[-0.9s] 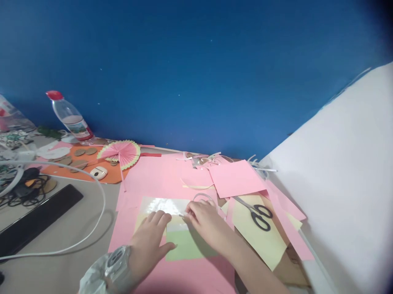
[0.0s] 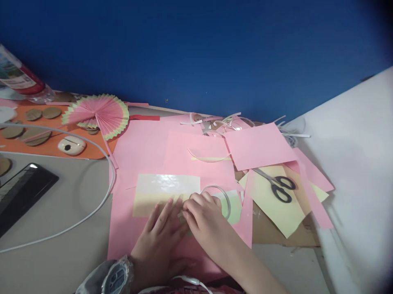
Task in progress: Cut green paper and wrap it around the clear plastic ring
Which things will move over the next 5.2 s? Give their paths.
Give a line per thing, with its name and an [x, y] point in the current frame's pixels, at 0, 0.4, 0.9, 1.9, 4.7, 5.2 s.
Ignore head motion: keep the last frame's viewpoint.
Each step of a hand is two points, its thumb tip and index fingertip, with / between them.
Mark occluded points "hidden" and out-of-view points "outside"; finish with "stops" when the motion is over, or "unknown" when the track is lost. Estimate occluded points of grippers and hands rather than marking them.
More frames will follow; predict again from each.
left hand: [190, 263]/[193, 216] [186, 262]/[190, 218] [173, 249]/[189, 219] [180, 259]/[183, 219] unknown

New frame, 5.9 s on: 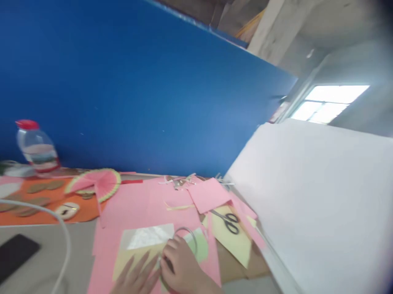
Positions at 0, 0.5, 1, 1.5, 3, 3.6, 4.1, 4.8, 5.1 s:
left hand: [146, 283]/[161, 268] outside/[164, 267] outside/[164, 271] outside/[163, 267] outside/[159, 266] outside/[160, 268] outside/[158, 263] outside/[163, 268] outside/[163, 269]

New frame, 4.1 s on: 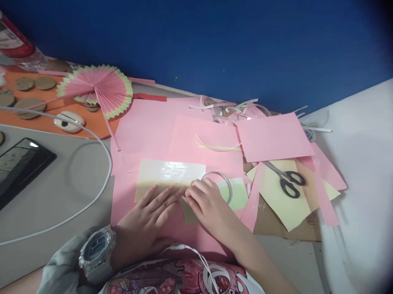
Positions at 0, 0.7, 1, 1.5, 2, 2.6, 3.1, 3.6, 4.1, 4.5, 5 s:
thin white tape ring: [217, 187] [217, 190] [217, 190] [217, 189] [217, 188] [217, 187] [218, 188] [227, 193] [227, 189] [229, 196] [234, 187]
left hand: [176, 239]/[181, 199] [178, 245]/[186, 205] [178, 246]/[186, 206] [178, 245]/[184, 202] [178, 243]/[181, 201] [182, 254]/[186, 202] [181, 215]/[182, 194] [179, 211]/[181, 194] [179, 218]/[183, 196] [188, 242]/[184, 198] [193, 247]/[185, 197]
right hand: [186, 195]/[188, 203] [189, 197]/[188, 203] [187, 196]/[188, 202] [188, 196]/[189, 203] [187, 196]/[188, 202] [186, 196]/[187, 204] [187, 196]/[185, 201] [194, 199]/[203, 220] [209, 196]/[203, 168] [229, 186]/[217, 177] [229, 202]/[236, 207]

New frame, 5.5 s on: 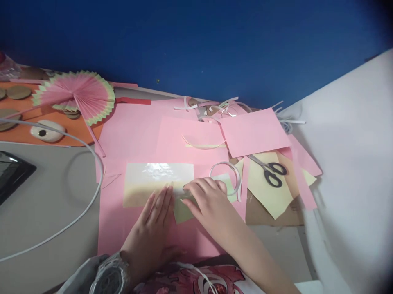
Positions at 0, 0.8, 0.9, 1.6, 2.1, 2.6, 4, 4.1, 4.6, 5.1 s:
left hand: [185, 246]/[175, 197] [180, 235]/[174, 195] [181, 236]/[174, 195] [182, 239]/[174, 196] [182, 239]/[176, 197] [181, 240]/[174, 201] [182, 237]/[176, 198] [182, 235]/[176, 198] [186, 235]/[185, 196] [186, 233]/[185, 195]
right hand: [186, 198]/[187, 194] [182, 194]/[188, 198] [182, 194]/[188, 198] [184, 193]/[187, 198] [185, 193]/[187, 198] [184, 194]/[187, 199] [190, 190]/[194, 194] [190, 191]/[193, 194] [192, 190]/[195, 196] [193, 190]/[194, 194]

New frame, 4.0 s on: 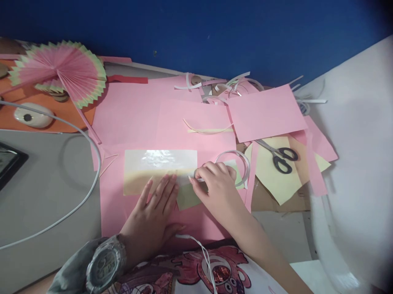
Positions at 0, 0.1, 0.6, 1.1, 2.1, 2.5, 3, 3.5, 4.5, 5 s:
thin white tape ring: [233, 168] [232, 168] [233, 168] [233, 168] [238, 169] [238, 175] stops
left hand: [186, 223]/[178, 186] [186, 221]/[179, 186] [189, 221]/[188, 184] [190, 219]/[188, 183] [183, 223]/[182, 184] [183, 222]/[180, 184] [195, 219]/[194, 183] [193, 222]/[194, 182] [176, 228]/[177, 191] [201, 231]/[195, 179]
right hand: [194, 178]/[197, 181] [194, 178]/[197, 181] [195, 178]/[198, 183] [197, 177]/[198, 182] [196, 178]/[201, 181] [199, 177]/[207, 181] [201, 176]/[204, 178] stops

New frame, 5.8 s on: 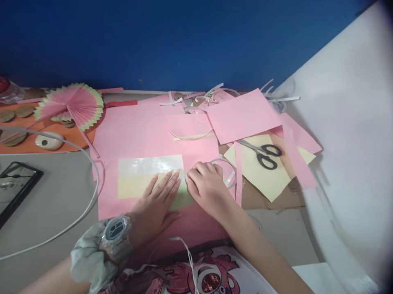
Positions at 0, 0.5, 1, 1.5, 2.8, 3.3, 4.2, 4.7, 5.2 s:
thin white tape ring: [222, 174] [221, 173] [222, 172] [221, 172] [223, 177] [222, 178] [219, 188] [215, 188] [215, 187]
light green paper strip: [192, 189] [192, 189] [192, 189] [192, 189] [192, 189] [192, 189] [184, 198] stops
yellow paper with glossy white strip: [150, 176] [150, 176] [150, 176] [150, 176] [150, 176] [150, 176] [137, 188] stops
left hand: [180, 212]/[181, 181] [182, 219]/[183, 185] [183, 225]/[186, 189] [185, 229]/[183, 185] [186, 223]/[184, 183] [184, 222]/[182, 184] [181, 229]/[180, 192] stops
right hand: [189, 177]/[190, 180] [191, 179]/[190, 182] [189, 178]/[190, 181] [189, 179]/[190, 182] [188, 180]/[193, 178] [199, 174]/[199, 174] [187, 184]/[189, 189] [183, 186]/[187, 188] [186, 185]/[191, 190]

